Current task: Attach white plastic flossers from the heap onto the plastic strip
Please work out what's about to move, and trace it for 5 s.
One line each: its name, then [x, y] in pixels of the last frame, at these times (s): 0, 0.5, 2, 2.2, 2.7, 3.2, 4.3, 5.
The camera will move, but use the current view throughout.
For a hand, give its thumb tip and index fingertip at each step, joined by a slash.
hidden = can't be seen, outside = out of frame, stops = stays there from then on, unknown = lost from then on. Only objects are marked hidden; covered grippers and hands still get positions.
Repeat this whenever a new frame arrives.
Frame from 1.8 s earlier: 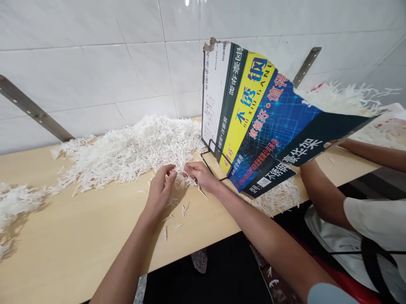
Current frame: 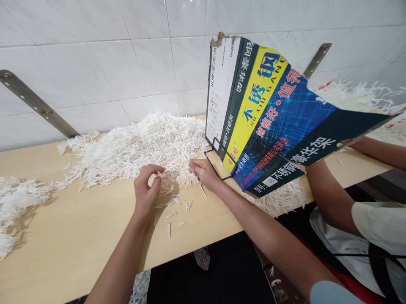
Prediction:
small white branched plastic strip: [190, 172] [183, 181] [183, 177] [186, 175] [192, 168] [184, 174] [197, 166] [186, 175]
left hand: [160, 177]/[164, 176] [176, 180]/[182, 174] [181, 175]/[179, 181] [185, 177]/[176, 186] [172, 175]/[172, 184] [180, 173]/[182, 168] [184, 181]/[184, 189] [187, 175]/[186, 177]
right hand: [187, 162]/[192, 173] [180, 177]/[190, 183] [180, 169]/[189, 179] [185, 165]/[191, 174] [190, 156]/[192, 166] [181, 167]/[187, 177] [194, 153]/[195, 165] [183, 168]/[184, 172]

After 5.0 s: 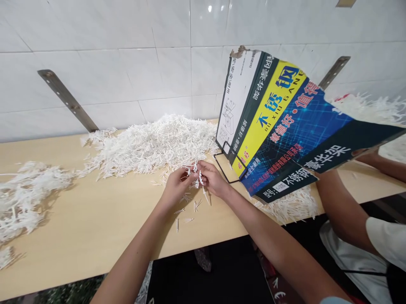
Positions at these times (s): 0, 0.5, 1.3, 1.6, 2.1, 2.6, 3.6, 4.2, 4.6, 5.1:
small white branched plastic strip: [197, 174] [200, 171] [204, 169] [200, 171] [201, 172] [198, 171] [198, 170] [192, 174] [198, 173] [191, 175]
left hand: [198, 173]/[196, 175] [186, 168]/[190, 174] [187, 175]/[190, 173] [199, 176]/[203, 167] [197, 173]/[198, 178] [195, 173]/[195, 171] [193, 171]/[194, 175] [188, 169]/[188, 171] [148, 163]/[149, 155] [190, 172]/[192, 174]
right hand: [195, 166]/[195, 171] [199, 161]/[199, 168] [203, 158]/[205, 164] [199, 164]/[200, 168] [201, 161]/[200, 165] [197, 165]/[198, 160] [198, 165]/[197, 162] [192, 172]/[195, 179] [196, 170]/[196, 175] [193, 175]/[193, 181]

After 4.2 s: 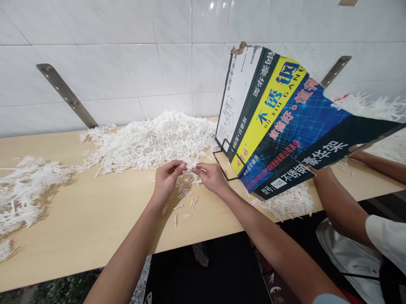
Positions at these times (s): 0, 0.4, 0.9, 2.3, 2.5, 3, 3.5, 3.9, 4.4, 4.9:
small white branched plastic strip: [192, 171] [197, 170] [190, 172] [201, 166] [200, 165] [197, 165] [196, 169] [198, 167] [198, 168] [204, 162]
left hand: [187, 165]/[187, 167] [148, 159]/[149, 151] [189, 169]/[191, 171] [195, 170]/[199, 168] [194, 170]/[194, 171] [191, 170]/[194, 166] [185, 174]/[189, 180] [186, 177]/[191, 180] [169, 171]/[174, 171] [187, 168]/[190, 166]
right hand: [191, 169]/[194, 176] [195, 166]/[196, 172] [192, 172]/[192, 178] [198, 166]/[200, 163] [190, 172]/[200, 166] [191, 170]/[195, 164] [191, 175]/[193, 171] [198, 170]/[196, 169] [199, 169]/[195, 168] [204, 161]/[199, 159]

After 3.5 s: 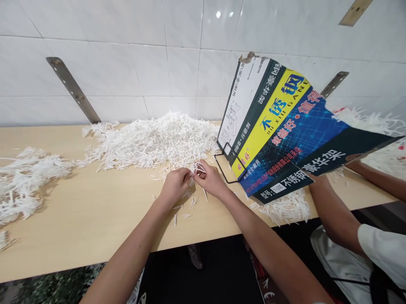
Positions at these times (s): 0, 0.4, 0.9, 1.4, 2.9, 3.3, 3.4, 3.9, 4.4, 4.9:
small white branched plastic strip: [199, 170] [201, 168] [200, 169] [206, 163] [199, 166] [204, 165] [205, 162] [209, 161] outside outside
left hand: [188, 174]/[190, 180] [188, 177]/[193, 180] [173, 169]/[177, 171] [190, 168]/[193, 166] [197, 181]/[182, 195] [159, 175]/[159, 162] [169, 172]/[163, 153] [162, 178]/[160, 173] outside/[162, 257] outside/[87, 298]
right hand: [194, 175]/[196, 171] [200, 171]/[198, 169] [201, 170]/[196, 169] [206, 163]/[202, 160] [199, 168]/[195, 165] [204, 164]/[199, 161] [206, 163]/[201, 161] [207, 160]/[204, 160] outside outside

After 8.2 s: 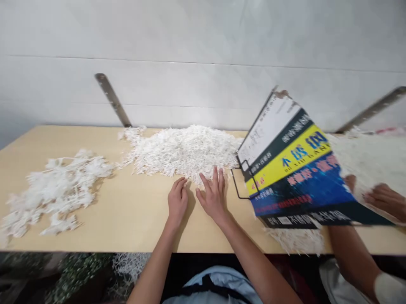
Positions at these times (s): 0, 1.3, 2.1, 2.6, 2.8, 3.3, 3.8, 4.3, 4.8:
large tangled clump of white plastic sprigs: [62, 189] [56, 174] [76, 181] [71, 187] [67, 187] [68, 179] stops
small tangled bunch of white plastic sprigs: [131, 134] [131, 134] [131, 134] [131, 134] [131, 134] [137, 136] [134, 118] [152, 160] [181, 207]
left hand: [183, 188]/[189, 181] [11, 131]/[9, 128] [68, 166]/[70, 165] [121, 197]/[126, 196] [112, 190]/[119, 187] [135, 130]/[134, 125] [126, 108]/[122, 107] [139, 136]/[142, 139] [181, 190]/[178, 192]
right hand: [199, 189]/[200, 175] [202, 189]/[198, 186] [204, 190]/[199, 188] [195, 201]/[189, 201] [197, 199]/[191, 200] [199, 194]/[195, 197] [201, 191]/[196, 195] [202, 197]/[197, 192] [202, 199]/[201, 181]

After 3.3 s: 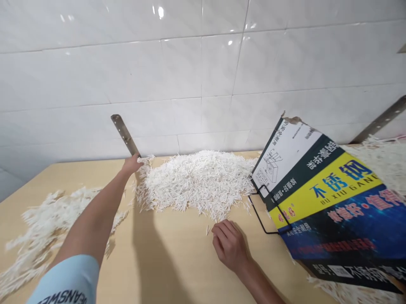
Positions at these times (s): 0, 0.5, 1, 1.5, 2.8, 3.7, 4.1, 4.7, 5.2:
small tangled bunch of white plastic sprigs: [145, 165] [143, 149] [167, 204] [208, 269] [219, 274] [220, 269] [222, 272] [225, 267] [225, 273]
left hand: [144, 161]/[142, 155] [136, 141]/[132, 140] [151, 173]/[153, 175] [199, 232]/[194, 232] [228, 239]/[216, 245] [230, 242]/[214, 243] [230, 235]/[218, 247] [231, 234]/[218, 244] [231, 242]/[216, 245]
right hand: [218, 231]/[214, 237] [219, 228]/[214, 233] [222, 237]/[215, 231] [222, 240]/[218, 216] [224, 226]/[219, 221] [231, 214]/[230, 220] [232, 215]/[221, 212] [235, 208]/[227, 207] [243, 202]/[240, 214]

